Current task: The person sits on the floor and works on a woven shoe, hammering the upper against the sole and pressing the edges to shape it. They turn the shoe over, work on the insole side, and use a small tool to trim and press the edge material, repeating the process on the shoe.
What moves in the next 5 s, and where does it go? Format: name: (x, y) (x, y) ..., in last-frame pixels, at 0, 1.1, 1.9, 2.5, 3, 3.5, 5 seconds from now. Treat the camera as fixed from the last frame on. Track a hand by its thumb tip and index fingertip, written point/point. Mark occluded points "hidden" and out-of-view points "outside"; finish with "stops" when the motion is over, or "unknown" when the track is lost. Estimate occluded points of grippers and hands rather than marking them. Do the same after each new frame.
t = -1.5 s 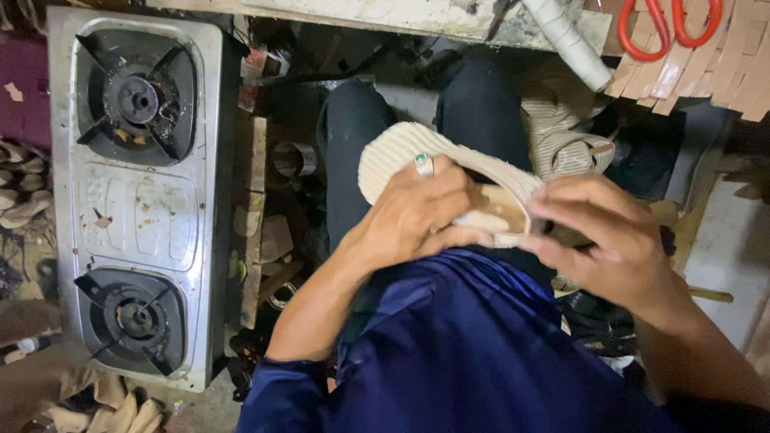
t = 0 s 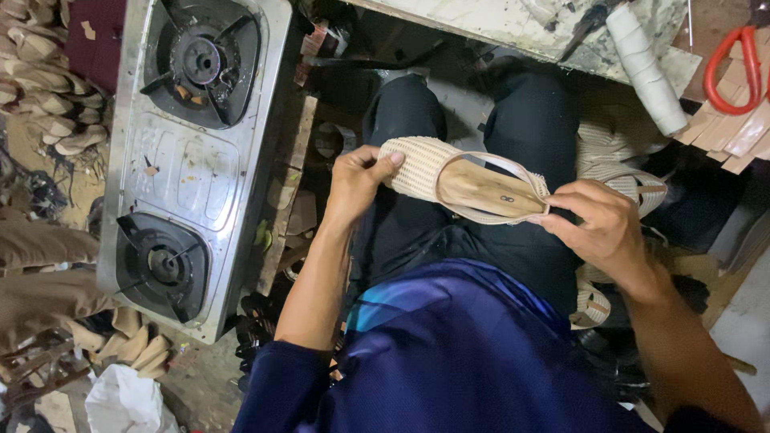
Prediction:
cream woven shoe on wooden last: (463, 182) (476, 186) (475, 218) (448, 239) (427, 222) (416, 216) (452, 236)
pincers with white wrapped handles: (541, 12) (541, 12) (541, 12) (541, 12) (541, 12) outside (517, 212)
left hand: (397, 158)/(396, 163) (398, 151)/(391, 160) (403, 199)/(403, 204) (407, 240)/(388, 203) (416, 197)/(419, 164) (403, 181)/(403, 153) (463, 204)/(463, 166)
right hand: (536, 221)/(550, 202) (552, 229)/(571, 213) (434, 259)/(445, 235) (448, 235)/(456, 208) (434, 202)/(433, 176) (497, 13)/outside (496, 221)/(510, 235)

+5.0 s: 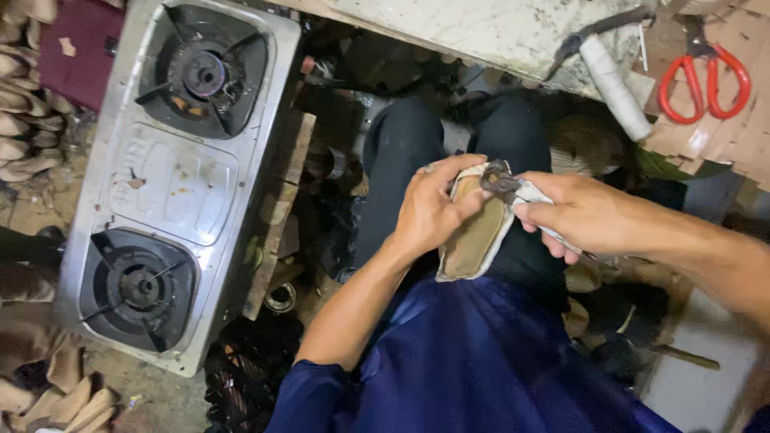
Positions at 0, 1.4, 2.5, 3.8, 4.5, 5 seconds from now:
cream woven shoe on wooden last: (474, 225) (459, 230) (443, 201) (431, 211) (466, 241) (480, 258)
pincers with white wrapped handles: (532, 201) (496, 215) (540, 301) stops
left hand: (484, 194)/(482, 159) (449, 203)/(460, 172) (404, 176)/(395, 135) (401, 199)/(410, 174) (423, 215)/(424, 215) (437, 223)/(456, 213)
right hand: (514, 210)/(526, 224) (490, 226)/(497, 237) (537, 244)/(526, 238) (487, 281)/(490, 236) (515, 217)/(510, 210) (523, 237)/(511, 225)

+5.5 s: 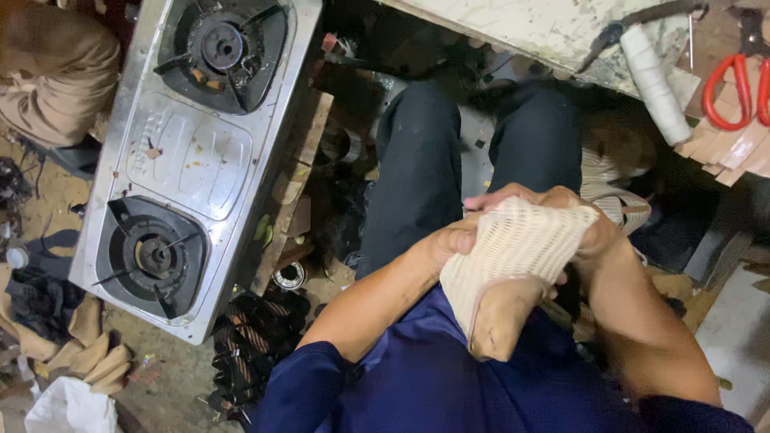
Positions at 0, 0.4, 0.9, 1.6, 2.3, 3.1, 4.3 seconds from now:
cream woven shoe on wooden last: (508, 271) (490, 153) (489, 161) (484, 166) (478, 165) (476, 166) (492, 162)
pincers with white wrapped handles: (556, 313) (520, 286) (545, 266) (565, 189) (576, 174) (579, 170) (578, 178)
left hand: (479, 242)/(541, 212) (509, 196)/(499, 148) (517, 191)/(525, 159) (516, 187)/(519, 169) (509, 184)/(514, 168) (510, 184)/(513, 169) (519, 185)/(528, 167)
right hand: (567, 227)/(534, 230) (520, 288)/(533, 268) (535, 277)/(542, 253) (557, 187)/(551, 193) (566, 177)/(574, 191) (572, 174)/(581, 188) (564, 194)/(577, 197)

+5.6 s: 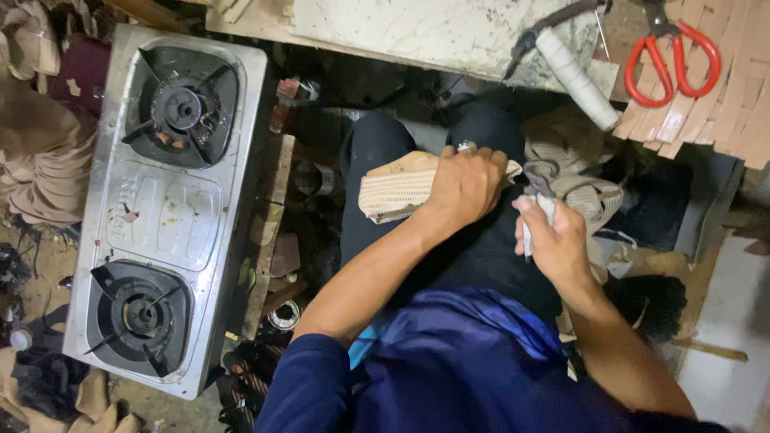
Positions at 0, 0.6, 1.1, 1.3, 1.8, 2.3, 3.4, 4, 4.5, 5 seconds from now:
cream woven shoe on wooden last: (436, 186) (437, 167) (428, 188) (423, 193) (423, 184) (438, 184) (439, 174) (447, 183) stops
pincers with white wrapped handles: (540, 204) (443, 240) (433, 258) (432, 257) (425, 237) (436, 250) (448, 228) (459, 241) (454, 229) (474, 238)
left hand: (505, 179)/(498, 159) (392, 211)/(383, 188) (398, 242)/(392, 224) (396, 246)/(392, 233) (387, 235)/(384, 216) (406, 221)/(407, 194) (411, 215)/(413, 190) (419, 226)/(420, 199) (413, 213)/(415, 193) (411, 209)/(410, 187)
right hand: (527, 202)/(517, 209) (437, 243)/(433, 245) (434, 264)/(427, 248) (430, 269)/(422, 242) (433, 254)/(433, 233) (432, 254)/(431, 237) (455, 241)/(455, 221) (459, 248)/(452, 233) (457, 237)/(458, 225) (442, 230)/(445, 222)

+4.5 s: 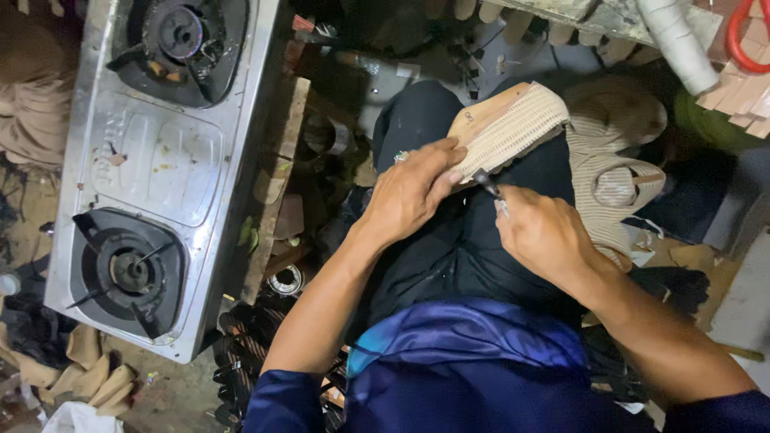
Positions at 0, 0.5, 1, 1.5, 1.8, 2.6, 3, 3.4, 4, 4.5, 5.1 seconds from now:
cream woven shoe on wooden last: (499, 136) (499, 137) (492, 140) (511, 230) (482, 174) (477, 213) (507, 220) (509, 220) (501, 219) stops
pincers with white wrapped handles: (497, 200) (536, 211) (506, 186) (586, 185) (580, 237) (566, 212) (568, 196) (566, 183) (562, 193) (580, 203) (573, 189)
left hand: (455, 176)/(460, 152) (454, 171)/(455, 144) (446, 185)/(449, 138) (437, 231)/(453, 189) (415, 163)/(416, 132) (486, 192)/(455, 123) (530, 205)/(512, 126) (535, 207)/(527, 126) (532, 202)/(530, 130) (530, 188)/(534, 132) (535, 196)/(529, 137)
right hand: (500, 209)/(502, 196) (496, 197)/(498, 189) (497, 192)/(506, 189) (578, 198)/(564, 187) (539, 223)/(567, 204) (550, 230)/(541, 226) (576, 222)/(553, 177) (599, 219)/(575, 172) (573, 220)/(564, 174) (570, 218)/(563, 198) (579, 218)/(567, 170)

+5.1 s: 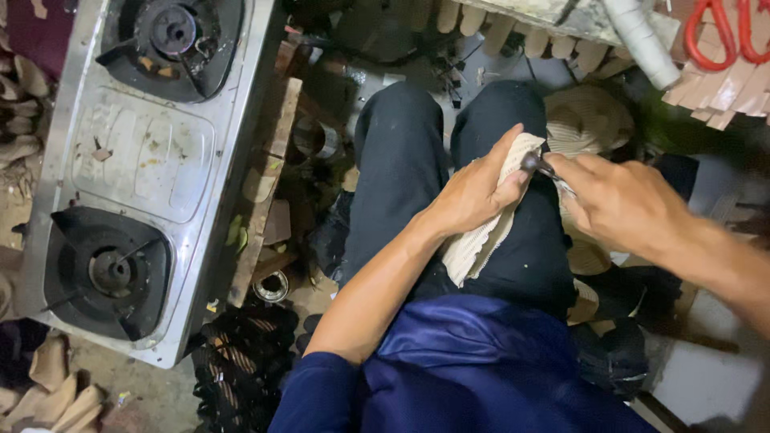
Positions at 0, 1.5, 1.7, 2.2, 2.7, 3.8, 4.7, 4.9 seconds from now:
cream woven shoe on wooden last: (491, 210) (506, 217) (506, 216) (502, 214) (522, 226) (467, 196) (463, 189) (462, 189)
pincers with white wrapped handles: (556, 177) (562, 207) (560, 199) (535, 210) (568, 224) (498, 263) stops
hammer with white wrapped handle: (639, 36) (639, 36) (639, 36) (639, 36) (639, 36) (622, 5) (655, 126) (501, 129)
left hand: (522, 181)/(514, 128) (535, 173)/(539, 136) (537, 174)/(541, 133) (525, 161)/(532, 139) (536, 197)/(551, 155) (452, 119)/(476, 112) (433, 99)/(478, 107) (429, 92)/(478, 97)
right hand: (563, 202)/(550, 156) (559, 212)/(558, 174) (565, 221)/(572, 170) (540, 224)/(552, 180) (576, 241)/(566, 235) (615, 61)/(638, 26) (564, 166)/(562, 137) (502, 157)/(519, 133)

